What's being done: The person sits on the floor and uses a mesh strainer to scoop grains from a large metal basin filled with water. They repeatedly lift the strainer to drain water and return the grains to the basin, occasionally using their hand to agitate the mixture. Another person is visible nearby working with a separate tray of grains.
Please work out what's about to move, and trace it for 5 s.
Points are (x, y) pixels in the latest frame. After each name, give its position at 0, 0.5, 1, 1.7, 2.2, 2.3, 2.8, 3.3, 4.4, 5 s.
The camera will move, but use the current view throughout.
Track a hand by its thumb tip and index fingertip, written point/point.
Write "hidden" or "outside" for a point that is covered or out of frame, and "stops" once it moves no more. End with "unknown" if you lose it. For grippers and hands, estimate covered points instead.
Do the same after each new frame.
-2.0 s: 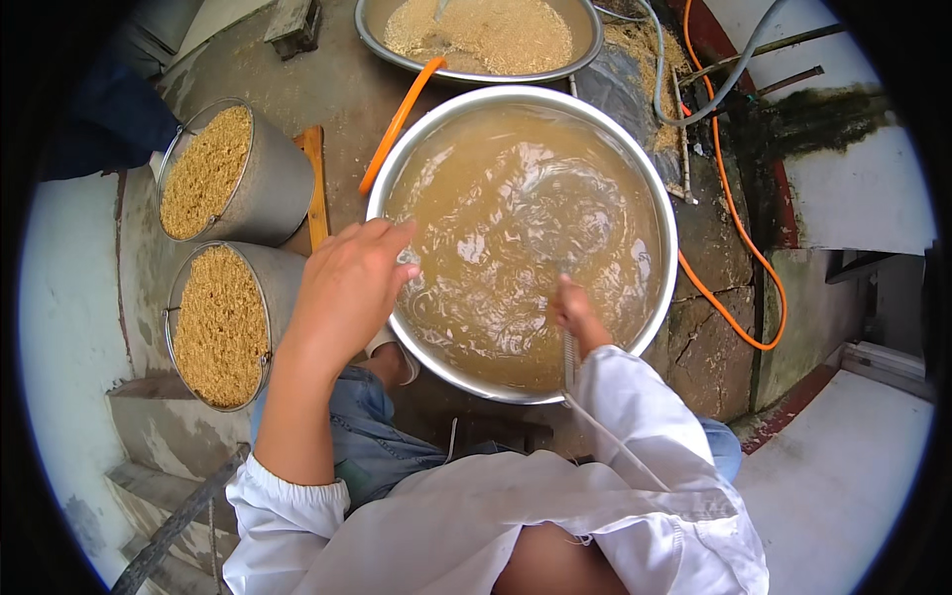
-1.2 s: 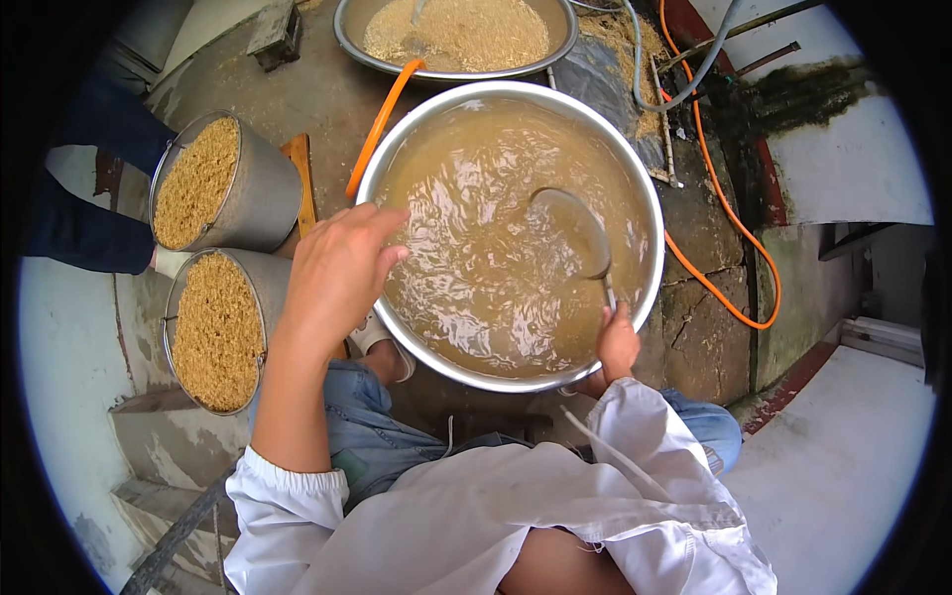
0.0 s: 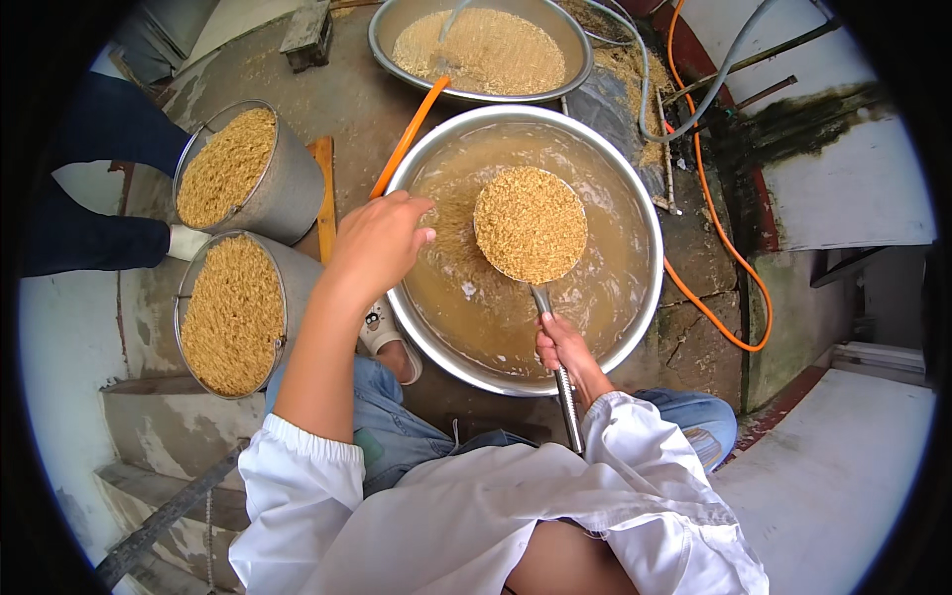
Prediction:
metal mesh strainer with long handle: (531, 231) (548, 204) (556, 181) (540, 182) (530, 193) (528, 195) (397, 140) (225, 130) (203, 107) (303, 64)
left hand: (428, 232)/(426, 205) (425, 230)/(424, 204) (432, 224)/(421, 207) (420, 183)/(422, 179) (412, 167)/(417, 155) (399, 157)/(405, 136) (430, 189)/(431, 154) (342, 185)/(324, 145) (313, 180)/(293, 150) (327, 182)/(314, 151)
right hand: (545, 315)/(538, 325) (566, 318)/(556, 329) (587, 308)/(570, 314) (577, 294)/(560, 302) (557, 290)/(542, 299) (553, 289)/(539, 298) (460, 243)/(457, 257) (273, 175)/(286, 178) (265, 141)/(277, 123) (350, 133)/(334, 148)

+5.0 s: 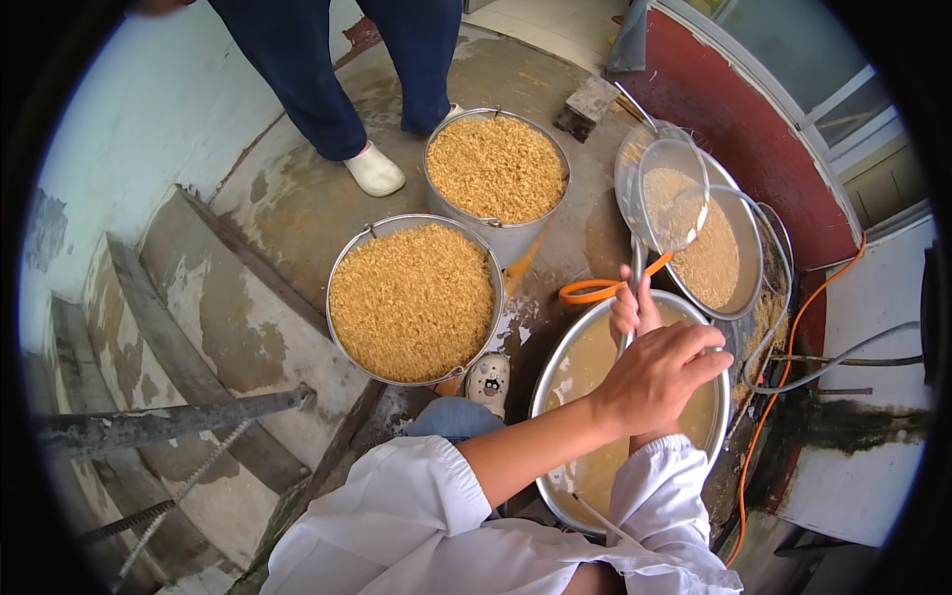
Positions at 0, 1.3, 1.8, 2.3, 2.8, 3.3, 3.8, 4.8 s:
metal mesh strainer with long handle: (663, 196) (646, 443) (681, 444) (720, 444) (670, 432) (730, 442) (670, 353) (632, 446)
left hand: (703, 371)/(723, 357) (715, 428)/(725, 429) (712, 434)/(720, 435) (712, 379)/(714, 374) (708, 381)/(710, 374) (704, 363)/(707, 355) (701, 362)/(703, 356) (707, 363)/(711, 354)
right hand: (649, 279)/(629, 276) (623, 483)/(612, 479) (656, 505)/(677, 492) (678, 501)/(673, 495) (627, 494)/(619, 498) (679, 493)/(690, 493) (639, 428)/(636, 418) (614, 541)/(604, 530)

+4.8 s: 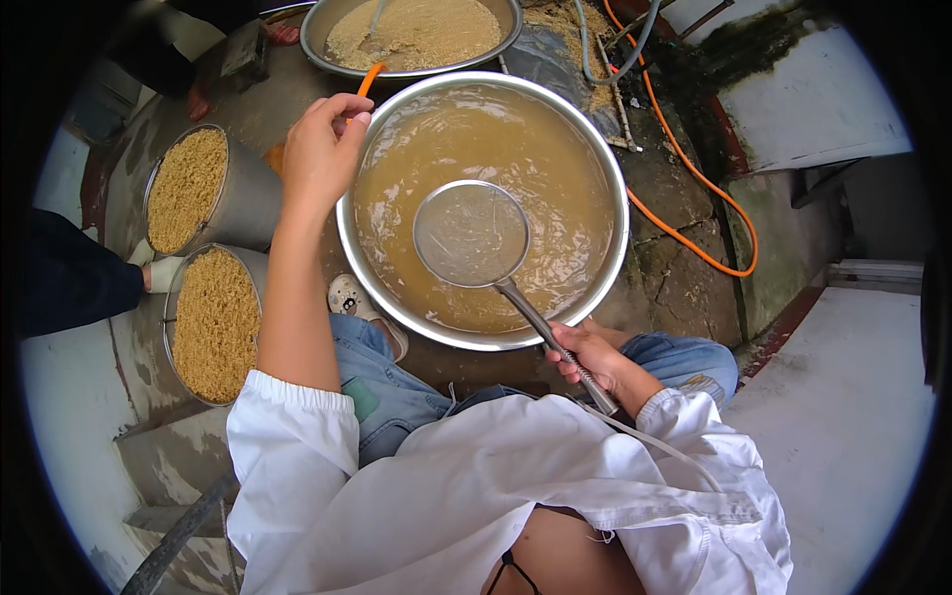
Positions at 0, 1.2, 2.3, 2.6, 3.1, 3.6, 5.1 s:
metal mesh strainer with long handle: (472, 235) (438, 135) (540, 133) (507, 177) (450, 214) (578, 220) (573, 78)
left hand: (364, 117)/(366, 106) (368, 120)/(370, 112) (362, 121)/(364, 108) (525, 202)/(525, 197) (388, 100)/(391, 87) (382, 103)/(385, 88) (399, 137)/(403, 122)
right hand: (555, 330)/(541, 326) (483, 214)/(480, 210) (582, 255)/(586, 237) (567, 298)/(572, 279) (554, 324)/(530, 322) (612, 280)/(607, 291) (597, 124)/(602, 110)

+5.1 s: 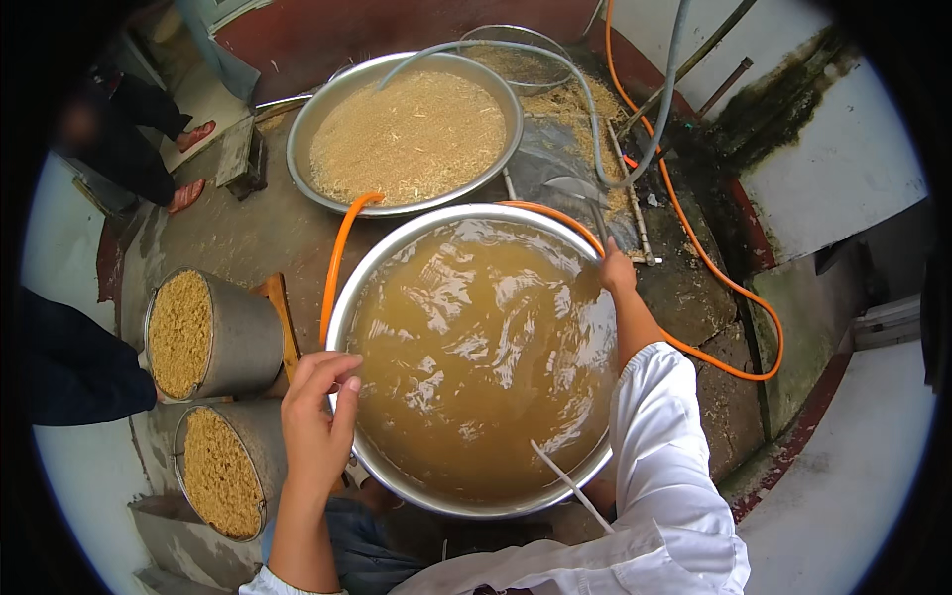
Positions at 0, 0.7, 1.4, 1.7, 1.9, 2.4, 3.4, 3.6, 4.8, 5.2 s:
metal mesh strainer with long handle: (580, 196) (633, 225) (468, 278) (464, 340) (462, 372) (569, 304) (484, 369) (478, 328) (511, 427) (443, 417)
left hand: (351, 382)/(353, 361) (289, 380)/(288, 359) (260, 400)/(258, 378) (262, 386)/(261, 364) (270, 380)/(268, 357) (271, 382)/(270, 359) (282, 373)/(282, 347) (278, 378)/(278, 354) stops
right hand: (608, 253)/(614, 232) (605, 376)/(636, 343) (521, 336)/(515, 299) (539, 396)/(524, 354) (551, 426)/(534, 384) (615, 389)/(624, 350) (521, 456)/(531, 420) (555, 414)/(552, 372) (549, 488)/(546, 463) (477, 474)/(479, 470)

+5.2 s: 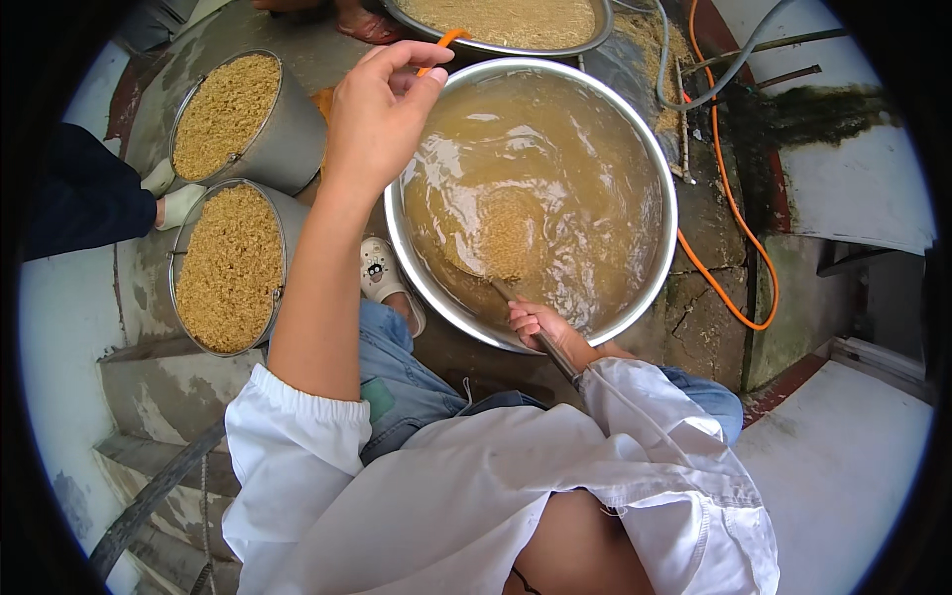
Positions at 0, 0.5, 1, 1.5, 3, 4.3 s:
metal mesh strainer with long handle: (494, 238) (535, 196) (558, 114) (520, 167) (523, 193) (567, 129)
left hand: (439, 75)/(444, 57) (430, 74)/(436, 55) (426, 77)/(431, 59) (435, 72)/(440, 54) (444, 72)/(451, 54) (463, 70)/(468, 53)
right hand: (514, 303)/(516, 301) (550, 288)/(559, 261) (600, 217)/(609, 172) (561, 239)/(554, 199) (556, 291)/(575, 247) (615, 281)/(629, 256)

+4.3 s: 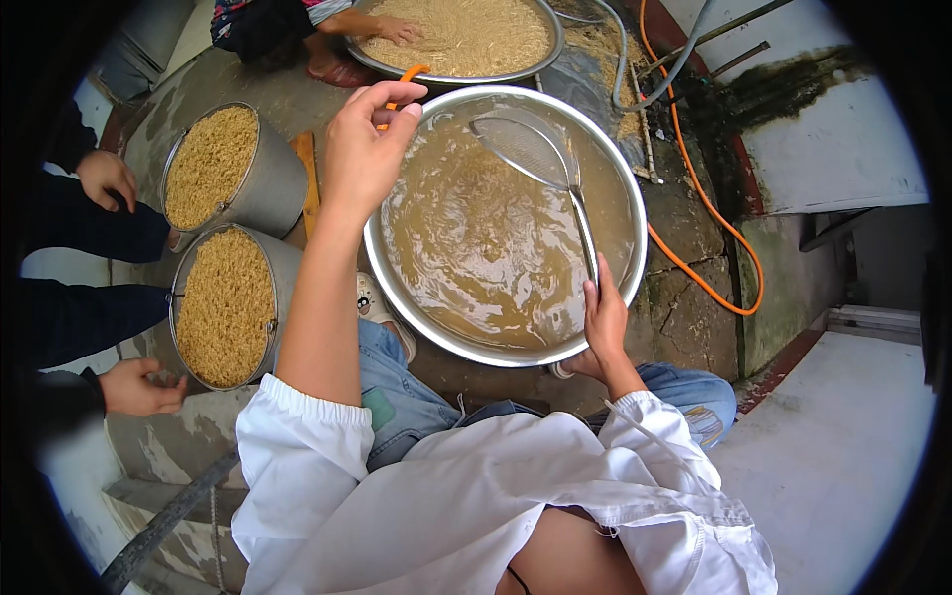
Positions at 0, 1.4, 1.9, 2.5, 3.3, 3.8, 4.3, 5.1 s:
metal mesh strainer with long handle: (527, 149) (554, 203) (575, 183) (739, 167) (732, 152) (744, 152) (760, 167) (771, 178)
large round metal basin of murky water: (504, 225) (504, 225) (504, 225) (504, 225) (499, 229) (510, 231) (521, 227) (533, 225)
left hand: (418, 108)/(421, 92) (425, 111)/(430, 94) (429, 111)/(434, 96) (410, 124)/(417, 124) (359, 288)/(376, 293) (369, 296)/(385, 307) (396, 292)/(405, 304) (409, 286)/(416, 297)
right hand: (589, 286)/(599, 260) (572, 302)/(553, 301) (590, 299)/(576, 298) (705, 255)/(695, 249) (706, 181)/(704, 183) (716, 172)/(714, 175) (732, 179)/(729, 182) (746, 185)/(743, 185)

